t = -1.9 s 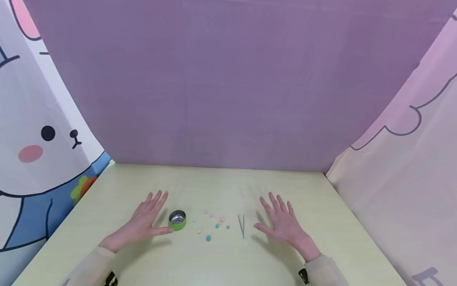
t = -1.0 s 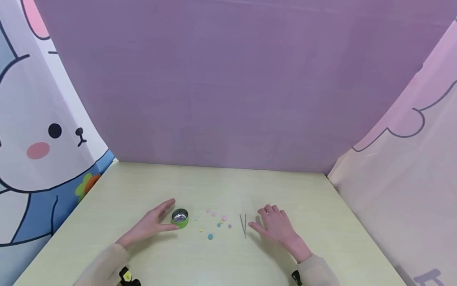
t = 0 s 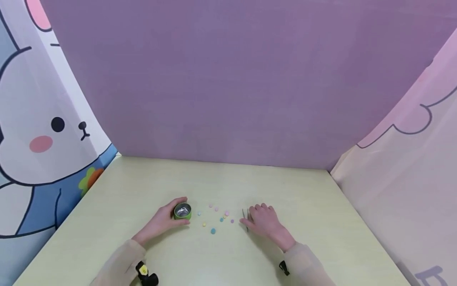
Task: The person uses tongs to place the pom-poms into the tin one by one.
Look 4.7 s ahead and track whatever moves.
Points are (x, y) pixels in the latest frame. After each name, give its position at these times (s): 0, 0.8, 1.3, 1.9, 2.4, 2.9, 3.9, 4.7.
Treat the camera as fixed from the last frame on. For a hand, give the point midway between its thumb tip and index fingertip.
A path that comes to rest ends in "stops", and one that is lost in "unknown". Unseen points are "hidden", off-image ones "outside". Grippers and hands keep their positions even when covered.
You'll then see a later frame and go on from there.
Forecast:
metal tweezers: (246, 218) (246, 217) (244, 214) (242, 214) (240, 218) (239, 221) (238, 220) (224, 214)
small purple pom-pom: (232, 221) (232, 221) (232, 221) (232, 221) (232, 221) (232, 221) (233, 220) (219, 213)
right hand: (246, 222) (245, 218) (246, 218) (245, 218) (241, 222) (240, 225) (240, 221) (228, 215)

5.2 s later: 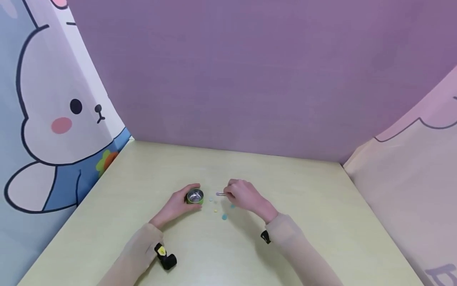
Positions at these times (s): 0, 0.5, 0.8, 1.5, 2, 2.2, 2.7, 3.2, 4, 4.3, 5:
metal tweezers: (223, 195) (212, 193) (205, 194) (203, 194) (204, 195) (204, 194) (208, 193) (219, 194) (237, 197) (241, 199) (243, 200)
small purple pom-pom: (217, 194) (207, 193) (199, 195) (197, 197) hidden hidden hidden hidden hidden hidden hidden
right hand: (226, 196) (217, 195) (209, 194) (207, 195) (207, 194) (206, 194) (210, 193) (222, 195) (238, 201) (242, 200) (246, 203)

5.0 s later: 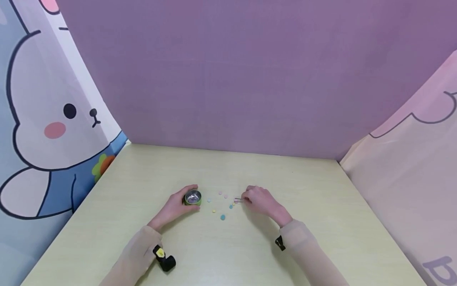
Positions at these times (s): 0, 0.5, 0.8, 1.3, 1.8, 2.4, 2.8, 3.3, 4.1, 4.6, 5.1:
metal tweezers: (241, 199) (241, 200) (241, 199) (239, 198) (233, 197) (227, 195) (223, 195) (219, 194) (211, 193) (204, 194) (200, 196)
pink pom-pom: (236, 200) (236, 200) (237, 199) (234, 198) (228, 197) (221, 195) (218, 194) (214, 194) (205, 194) (198, 194) (195, 197)
right hand: (244, 202) (244, 203) (244, 201) (241, 198) (235, 198) (229, 196) (225, 195) (220, 194) (211, 193) (205, 194) (202, 196)

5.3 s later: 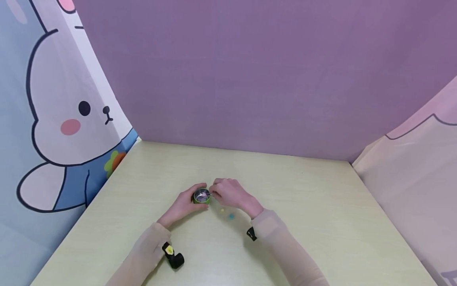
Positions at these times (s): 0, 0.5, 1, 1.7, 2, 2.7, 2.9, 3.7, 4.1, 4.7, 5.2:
metal tweezers: (208, 195) (208, 196) (209, 195) (209, 196) (209, 195) (214, 195) (217, 194) (233, 196) (243, 197) (249, 200) (249, 202)
right hand: (211, 195) (210, 195) (210, 196) (211, 195) (211, 195) (215, 195) (219, 194) (236, 197) (246, 199) (251, 202) (250, 204)

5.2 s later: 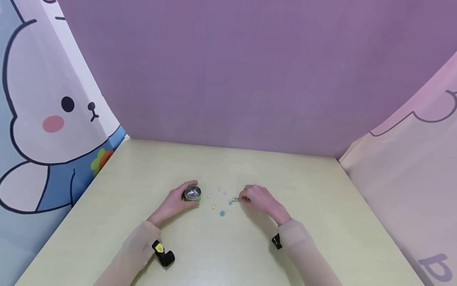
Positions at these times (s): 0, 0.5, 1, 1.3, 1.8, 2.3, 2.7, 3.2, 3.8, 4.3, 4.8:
metal tweezers: (239, 199) (240, 198) (234, 195) (229, 192) (221, 191) (212, 189) (205, 190) (201, 192) (201, 192) (206, 192) (217, 193)
small yellow pom-pom: (233, 200) (233, 199) (228, 196) (222, 193) (214, 192) (206, 191) (197, 192) (193, 194) hidden hidden hidden
right hand: (240, 201) (242, 200) (237, 196) (232, 194) (224, 192) (214, 190) (206, 191) (201, 192) (202, 192) (207, 193) (218, 194)

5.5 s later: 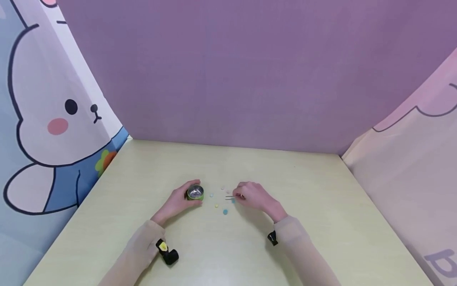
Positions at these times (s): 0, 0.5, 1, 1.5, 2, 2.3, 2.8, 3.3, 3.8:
metal tweezers: (233, 197) (238, 200) (239, 200) (236, 199) (226, 197) (220, 195) (215, 193) (208, 191) (205, 190)
small teal pom-pom: (233, 201) (233, 201) (233, 201) (230, 200) (220, 198) (214, 195) (207, 193) (200, 192) (198, 192)
right hand: (236, 199) (239, 201) (240, 201) (236, 200) (228, 198) (222, 196) (216, 194) (210, 192) (207, 191)

